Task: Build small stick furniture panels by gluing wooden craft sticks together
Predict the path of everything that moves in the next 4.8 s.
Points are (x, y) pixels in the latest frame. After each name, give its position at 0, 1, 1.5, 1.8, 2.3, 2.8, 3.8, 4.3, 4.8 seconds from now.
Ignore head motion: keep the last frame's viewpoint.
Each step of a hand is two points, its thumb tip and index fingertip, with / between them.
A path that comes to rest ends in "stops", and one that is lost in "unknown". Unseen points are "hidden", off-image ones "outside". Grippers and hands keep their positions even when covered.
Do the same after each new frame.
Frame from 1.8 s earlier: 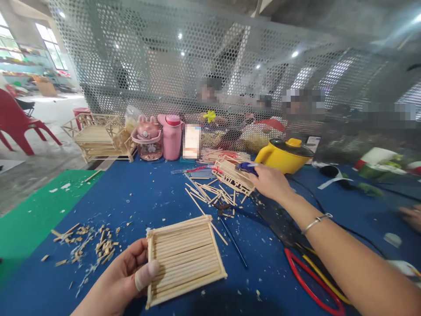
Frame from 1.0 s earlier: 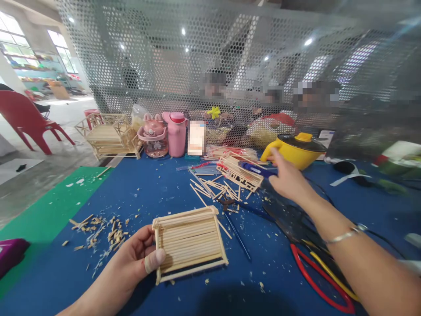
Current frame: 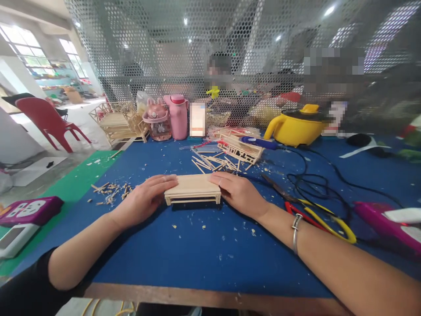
slatted wooden stick platform with short legs: (192, 189) (195, 193) (186, 191) (193, 203) (184, 202) stops
left hand: (159, 194)/(177, 183) (207, 210)/(207, 207) (178, 207)/(182, 207) (187, 207)/(194, 205) (189, 204)/(187, 201) (185, 201)/(184, 200) (190, 203)/(184, 200) (190, 205)/(183, 199) (174, 201)/(172, 198)
right hand: (218, 188)/(207, 180) (216, 191)/(204, 188) (215, 193)/(206, 189) (219, 192)/(208, 189) (214, 200)/(206, 195) (214, 201)/(206, 195) (215, 203)/(205, 196) (215, 205)/(206, 196) (215, 204)/(204, 199)

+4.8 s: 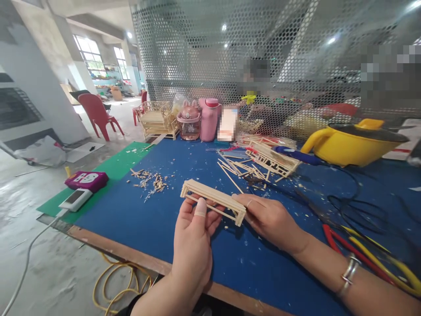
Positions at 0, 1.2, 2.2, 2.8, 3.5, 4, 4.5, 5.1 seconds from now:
slatted wooden stick platform with short legs: (213, 200) (227, 205) (229, 179) stops
left hand: (207, 195)/(204, 193) (233, 201)/(231, 196) (240, 199)/(235, 189) (239, 192)/(234, 189) (242, 192)/(236, 186) (241, 191)/(237, 186) (240, 189)/(236, 187) (235, 207)/(234, 203)
right hand: (244, 208)/(232, 201) (245, 214)/(236, 209) (242, 201)/(240, 196) (245, 176)/(233, 170) stops

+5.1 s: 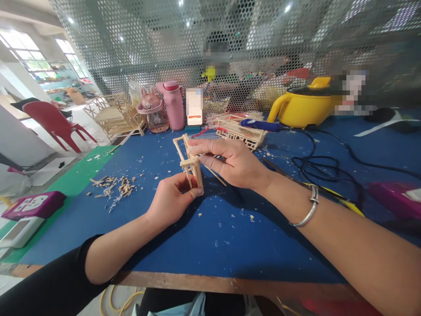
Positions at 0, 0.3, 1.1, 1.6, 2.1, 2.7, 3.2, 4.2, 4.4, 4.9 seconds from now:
slatted wooden stick platform with short legs: (190, 164) (189, 164) (188, 164) (189, 164) (189, 162) (190, 180) (193, 177) (196, 174) stops
left hand: (202, 190)/(201, 187) (199, 175)/(196, 175) (200, 175)/(196, 173) (200, 189)/(200, 188) (198, 181)/(197, 179) (198, 176)/(198, 178) (197, 181)/(198, 185) (201, 212)/(201, 183) (201, 215)/(201, 183) (169, 152)/(186, 168)
right hand: (201, 156)/(187, 153) (200, 157)/(187, 153) (199, 156)/(187, 153) (199, 156)/(187, 154) (200, 155)/(186, 148) (197, 148)/(184, 145) (202, 143)/(192, 141) (205, 140)/(195, 137) (205, 140)/(196, 137) (209, 138)/(200, 136)

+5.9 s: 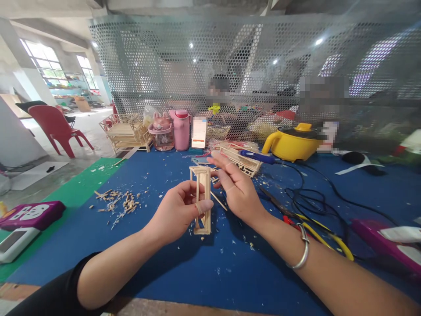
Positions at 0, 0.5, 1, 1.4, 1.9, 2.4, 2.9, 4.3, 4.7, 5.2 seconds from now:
slatted wooden stick platform with short legs: (202, 199) (197, 194) (187, 189) (186, 191) (186, 191) (186, 194) (185, 193) (191, 190) (196, 188) (191, 191)
left hand: (214, 200)/(204, 194) (204, 189)/(198, 185) (193, 184)/(191, 184) (202, 191)/(200, 192) (202, 192)/(201, 194) (203, 193)/(204, 197) (203, 192)/(200, 198) (213, 211)/(212, 208) (199, 191)/(202, 194) (198, 192)/(204, 195)
right hand: (218, 169)/(211, 156) (218, 173)/(209, 160) (205, 207)/(196, 183) (204, 205)/(194, 186) (204, 206)/(194, 187) (206, 208)/(197, 189) (203, 207)/(194, 189) (214, 204)/(203, 185) (216, 197)/(208, 181) (212, 202)/(205, 186)

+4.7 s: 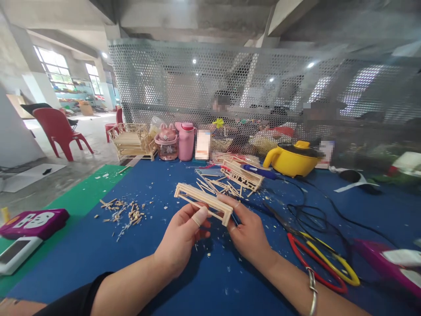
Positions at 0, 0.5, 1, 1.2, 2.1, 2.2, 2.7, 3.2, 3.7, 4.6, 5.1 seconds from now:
slatted wooden stick platform with short legs: (204, 203) (200, 206) (216, 195) (217, 201) (212, 202) (213, 202) (208, 203) (205, 203) (194, 209) (187, 215) (185, 225)
left hand: (209, 207)/(210, 210) (209, 209)/(213, 211) (203, 236)/(204, 235) (174, 201)/(172, 203) (181, 193)/(181, 182) (188, 201)/(184, 184) (186, 199)/(184, 188) (172, 183)/(182, 184) (169, 209)/(170, 198) (172, 180)/(172, 176) (176, 212)/(177, 205)
right hand: (223, 212)/(215, 196) (219, 218)/(213, 201) (223, 209)/(222, 193) (228, 211)/(225, 194) (227, 210)/(224, 195) (226, 211)/(224, 196) (228, 212)/(221, 199) (227, 210)/(217, 200) (218, 209)/(205, 199) (230, 202)/(229, 203) (238, 221)/(239, 227)

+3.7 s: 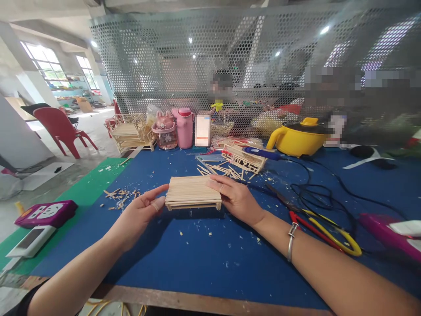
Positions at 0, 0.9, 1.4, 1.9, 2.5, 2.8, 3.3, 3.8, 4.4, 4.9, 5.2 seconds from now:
slatted wooden stick platform with short legs: (193, 193) (187, 199) (186, 209) (186, 202) stops
long thin wooden stick: (217, 189) (217, 189) (217, 189) (217, 189) (222, 183) (218, 194) stops
left hand: (168, 194)/(170, 184) (170, 166)/(171, 163) (177, 198)/(178, 191) (180, 189)/(180, 190) (175, 185)/(172, 181) (174, 185)/(173, 180) (173, 183)/(174, 178) stops
right hand: (218, 192)/(205, 183) (230, 185)/(230, 186) (240, 203)/(241, 208) (229, 172)/(231, 173) (248, 196)/(251, 205) (255, 177)/(252, 178) (239, 166)/(241, 166) (244, 196)/(246, 201) (259, 179)/(257, 179) (217, 165)/(217, 160) (215, 165)/(215, 161)

